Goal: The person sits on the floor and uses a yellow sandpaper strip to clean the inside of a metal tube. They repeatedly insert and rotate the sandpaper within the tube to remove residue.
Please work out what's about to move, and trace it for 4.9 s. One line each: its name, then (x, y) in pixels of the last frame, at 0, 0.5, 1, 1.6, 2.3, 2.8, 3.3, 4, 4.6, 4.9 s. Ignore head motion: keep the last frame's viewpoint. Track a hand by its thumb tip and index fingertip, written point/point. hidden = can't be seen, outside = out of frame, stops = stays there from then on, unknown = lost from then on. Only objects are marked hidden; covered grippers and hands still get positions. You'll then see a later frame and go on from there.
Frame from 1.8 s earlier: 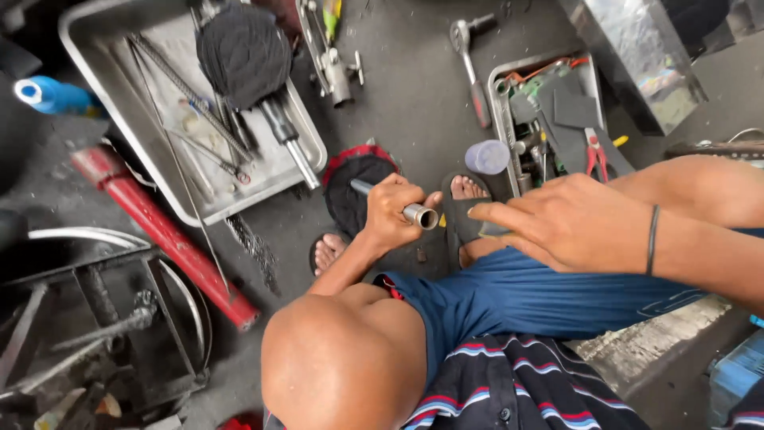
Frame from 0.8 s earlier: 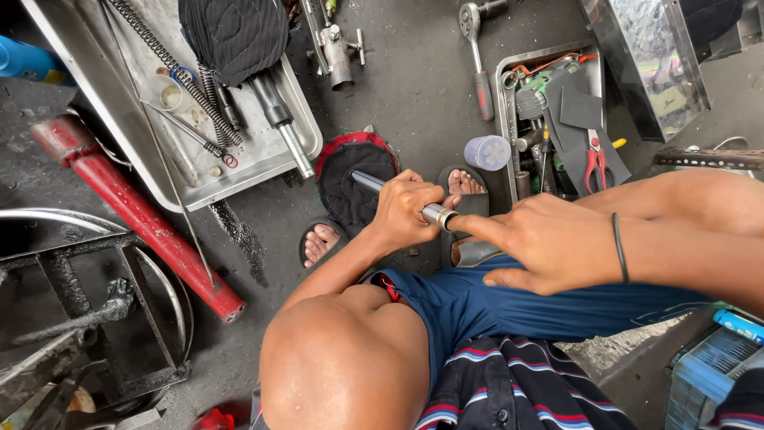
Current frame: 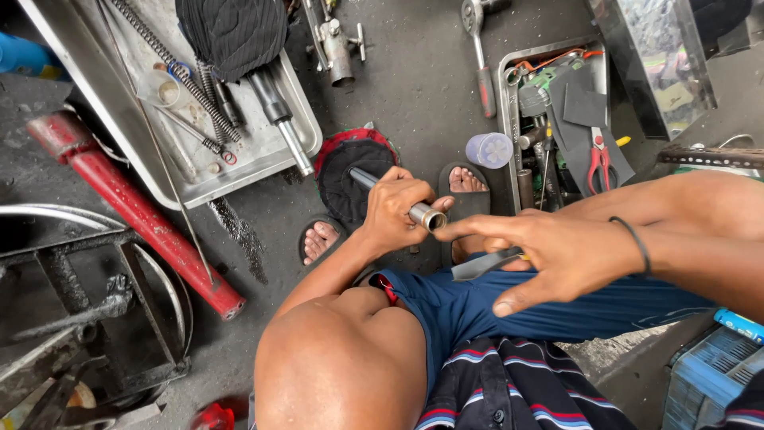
gray sandpaper strip with yellow backing: (482, 264) (504, 238) (499, 238) (489, 243) (482, 257) (491, 244) (501, 221) (517, 208) (509, 218) (480, 216)
left hand: (450, 201)/(420, 212) (421, 220)/(433, 191) (427, 225)/(435, 196) (433, 226)/(442, 197) (434, 225)/(443, 200) (435, 231)/(445, 208) (435, 231)/(444, 208) (439, 220)/(443, 199) stops
right hand: (494, 314)/(438, 235) (511, 277)/(473, 210) (509, 275)/(472, 215) (501, 267)/(462, 223) (487, 294)/(460, 228) (498, 282)/(475, 238) (520, 230)/(495, 213) (512, 191)/(496, 201) (512, 235)/(516, 207) (486, 233)/(474, 224)

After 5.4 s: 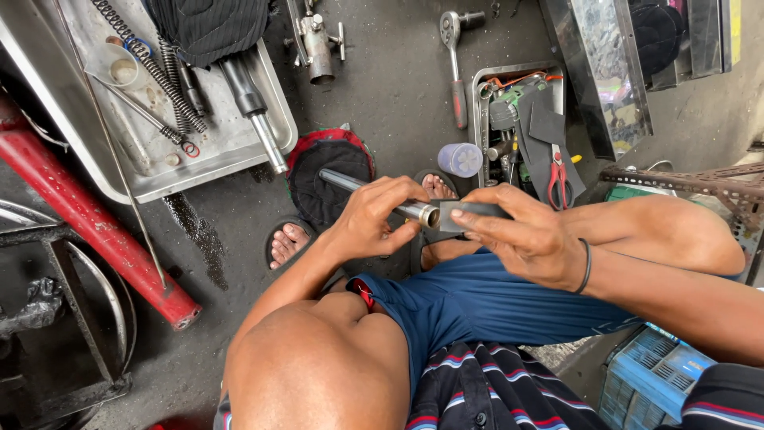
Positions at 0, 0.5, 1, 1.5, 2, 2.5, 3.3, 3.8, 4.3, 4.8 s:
chrome metal tube: (378, 197) (370, 198) (363, 198) (366, 199) (369, 203) (371, 196) (378, 196) (382, 196) stops
gray sandpaper strip with yellow backing: (466, 216) (459, 213) (446, 206) (448, 206) (452, 205) (455, 214) (449, 216) (451, 223) (469, 221) (462, 226)
left hand: (427, 221)/(431, 197) (441, 219)/(449, 201) (434, 214)/(435, 210) (434, 213)/(431, 214) (445, 220)/(443, 205) (442, 212)/(439, 190) (446, 211)/(443, 199) (454, 212)/(453, 200) (454, 225)/(438, 215) (452, 223)/(443, 214)
right hand: (471, 228)/(456, 217) (459, 225)/(462, 204) (462, 225)/(455, 210) (463, 219)/(457, 212) (452, 219)/(446, 209) (463, 231)/(441, 221) (454, 231)/(444, 221) (456, 228)/(452, 226) (479, 238)/(464, 223) (467, 228)/(463, 243)

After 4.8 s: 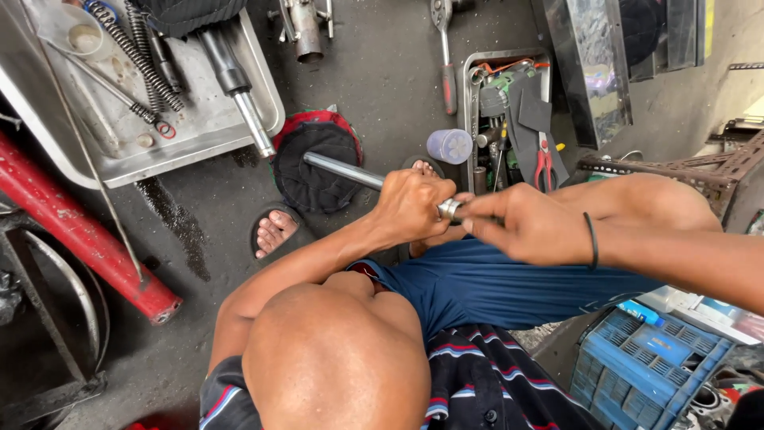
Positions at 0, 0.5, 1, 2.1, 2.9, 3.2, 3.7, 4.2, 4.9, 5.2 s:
chrome metal tube: (381, 184) (385, 184) (379, 186) (384, 179) (378, 188) (371, 162) (372, 189) stops
gray sandpaper strip with yellow backing: (463, 217) hidden hidden (474, 212) hidden hidden hidden (490, 225) (462, 247) (454, 241)
left hand: (447, 215)/(439, 206) (448, 217)/(441, 211) (446, 214)/(439, 210) (449, 207)/(440, 204) (444, 207)/(436, 203) (442, 194)/(429, 191) (439, 193)/(431, 194) (451, 200)/(411, 217) (451, 210)/(421, 215) (447, 214)/(420, 217)
right hand: (468, 220)/(463, 235) (475, 221)/(471, 227) (478, 226)/(476, 221) (474, 213)/(462, 224) (473, 219)/(456, 223) (470, 201)/(469, 207) (457, 200)/(454, 209) (496, 238)/(475, 217) (474, 263)/(439, 229) (469, 255)/(438, 226)

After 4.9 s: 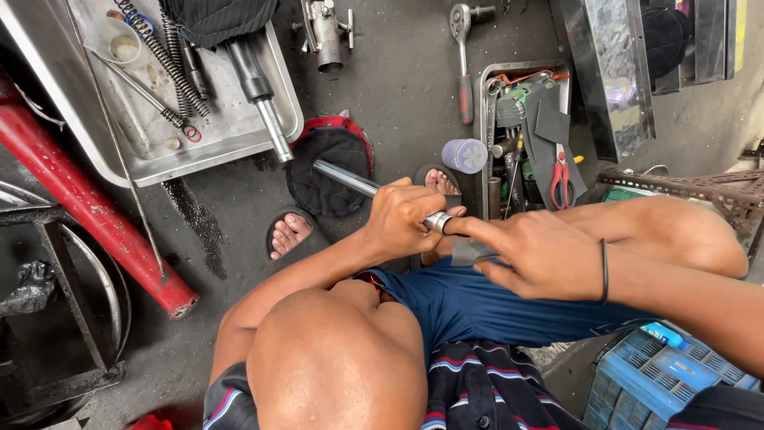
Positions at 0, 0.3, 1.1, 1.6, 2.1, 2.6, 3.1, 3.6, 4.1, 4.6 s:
gray sandpaper strip with yellow backing: (472, 252) (464, 246) (507, 226) (492, 222) (476, 250) (499, 245) (488, 243) (481, 230) (483, 209) (495, 215)
left hand: (462, 214)/(433, 219) (459, 218)/(431, 220) (432, 221)/(445, 190) (433, 222)/(446, 196) (431, 225)/(447, 200) (424, 233)/(439, 205) (434, 227)/(428, 213) (447, 219)/(428, 209) (452, 202)/(440, 206) (459, 193)/(436, 200)
right hand: (484, 268)/(449, 232) (479, 260)/(448, 230) (503, 250)/(485, 215) (483, 249)/(451, 217) (476, 284)/(453, 232) (500, 266)/(475, 226) (489, 250)/(486, 240) (478, 232)/(484, 240) (483, 209)/(479, 199) (482, 233)/(497, 185)

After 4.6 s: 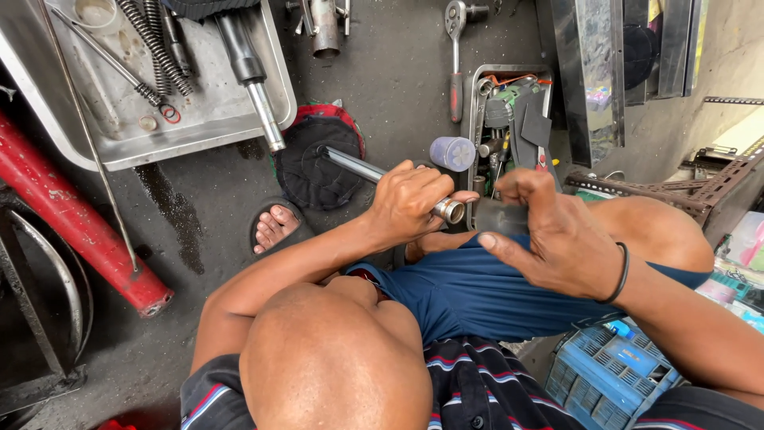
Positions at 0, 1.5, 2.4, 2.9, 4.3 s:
chrome metal tube: (393, 183) (391, 180) (390, 178) (388, 176) (394, 164)
gray sandpaper strip with yellow backing: (500, 216) (470, 210) hidden hidden hidden
left hand: (465, 192)/(440, 199) (470, 197)/(445, 199) (460, 210)/(451, 203) (450, 205)/(442, 199) (446, 184)/(437, 185)
right hand: (487, 233)/(504, 186) (474, 227)/(464, 222) (482, 227)/(484, 227) (484, 213)/(487, 218) (472, 194)/(469, 199)

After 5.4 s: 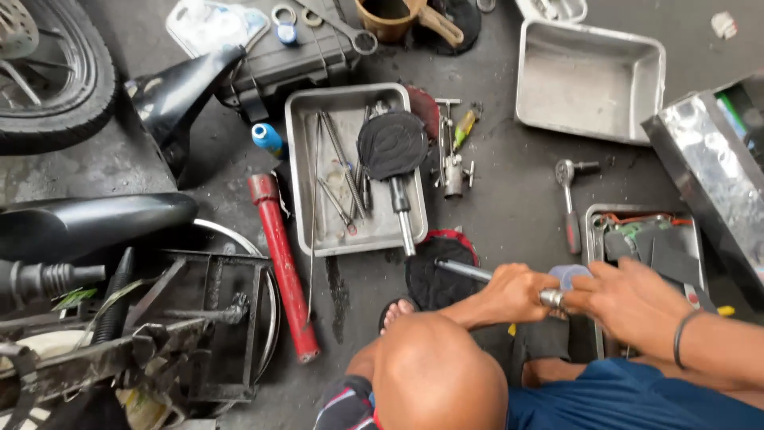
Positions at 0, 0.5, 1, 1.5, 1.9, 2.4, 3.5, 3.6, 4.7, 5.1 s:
chrome metal tube: (499, 281) (502, 296) (501, 281) (496, 274) (493, 277) (490, 265) (495, 269) stops
gray sandpaper strip with yellow backing: hidden hidden hidden hidden (588, 280) (577, 290) (560, 303) (560, 305) (582, 228) (566, 237)
left hand: (550, 307)/(545, 303) (551, 313)/(548, 311) (546, 293)/(538, 292) (553, 289)/(546, 288) (541, 269)/(521, 284) (536, 254)/(512, 263) (546, 284)/(531, 271) (543, 288)/(539, 269) (545, 281)/(537, 267) (549, 274)/(540, 262)
right hand: (581, 313)/(566, 310) (575, 322)/(582, 327) (570, 304)/(565, 306) (569, 299)/(579, 315) (587, 285)/(588, 295) (583, 292)/(544, 256) (571, 303)/(531, 273) (573, 303)/(534, 279) (582, 240)/(581, 230) (553, 245)/(566, 218)

